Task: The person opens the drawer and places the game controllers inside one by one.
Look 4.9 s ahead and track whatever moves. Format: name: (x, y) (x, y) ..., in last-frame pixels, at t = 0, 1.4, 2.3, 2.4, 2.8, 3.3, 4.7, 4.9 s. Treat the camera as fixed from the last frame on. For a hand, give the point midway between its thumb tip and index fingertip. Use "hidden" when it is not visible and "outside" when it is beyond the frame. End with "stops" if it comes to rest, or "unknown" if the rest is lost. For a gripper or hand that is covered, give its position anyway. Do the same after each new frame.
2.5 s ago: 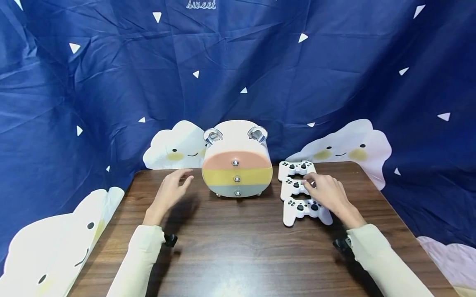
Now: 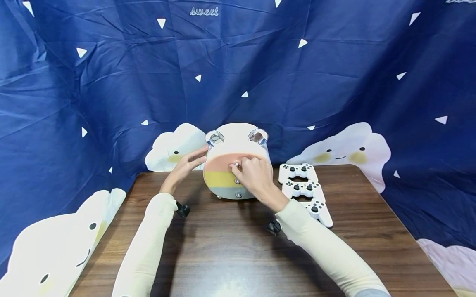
pink drawer: (234, 163) (236, 166) (238, 177) stops
right hand: (243, 168) (246, 177) (246, 190) (246, 191) (247, 195) (246, 200) (307, 189) (308, 194)

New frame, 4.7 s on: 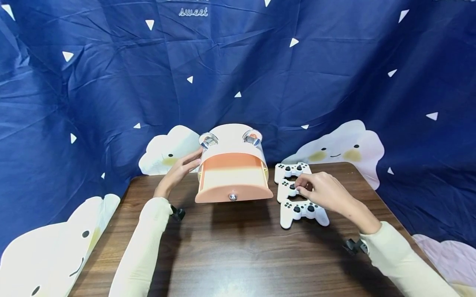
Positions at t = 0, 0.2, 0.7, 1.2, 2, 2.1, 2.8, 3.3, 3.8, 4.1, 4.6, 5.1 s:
white game controller: (303, 210) (303, 210) (303, 210) (304, 209) (304, 210) (304, 211) (305, 195) (305, 178) (300, 167) (293, 162) (277, 158) (260, 157)
right hand: (302, 189) (303, 193) (302, 208) (302, 209) (303, 212) (304, 212) (306, 197) (305, 177) (299, 166) (291, 162) (276, 160) (269, 161)

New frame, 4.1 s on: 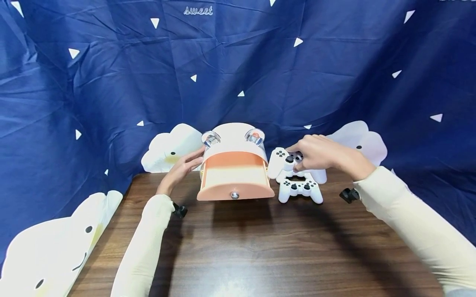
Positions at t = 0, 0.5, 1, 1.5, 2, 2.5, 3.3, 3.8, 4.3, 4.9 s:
white game controller: (296, 162) (280, 157) (263, 156) (247, 159) (239, 164) stops
right hand: (293, 161) (279, 159) (271, 160) (254, 165) (244, 167) (243, 170) (242, 172) (243, 172) (245, 163) (253, 164)

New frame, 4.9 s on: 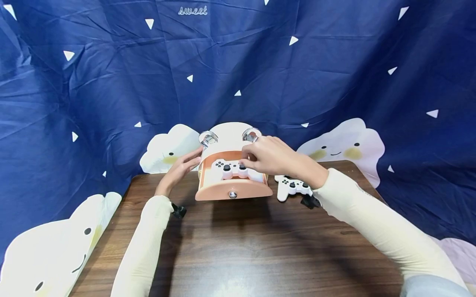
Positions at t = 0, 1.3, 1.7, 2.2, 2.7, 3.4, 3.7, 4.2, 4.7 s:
pink drawer: (233, 183) (233, 183) (233, 184) (233, 184) (232, 182) (231, 170) (231, 165) stops
right hand: (250, 163) (240, 200) (237, 197) (234, 196) (233, 194) (232, 180) (232, 174) (233, 167) (233, 167)

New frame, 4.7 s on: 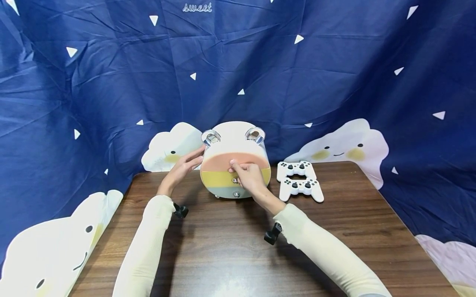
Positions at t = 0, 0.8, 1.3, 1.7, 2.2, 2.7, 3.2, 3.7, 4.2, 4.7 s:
yellow drawer: (231, 180) (231, 180) (235, 179) (234, 179) (235, 179) (235, 181) (237, 186) (237, 191) (237, 193) (236, 196)
right hand: (235, 167) (243, 183) (238, 183) (238, 183) (239, 186) (239, 190) (239, 199) (240, 208) (240, 213) (238, 219)

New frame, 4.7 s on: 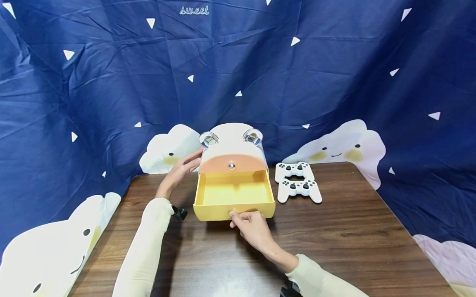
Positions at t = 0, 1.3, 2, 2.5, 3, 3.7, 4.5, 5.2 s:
right hand: (236, 220) (253, 210) (293, 184) (298, 178) (300, 185) (299, 189) stops

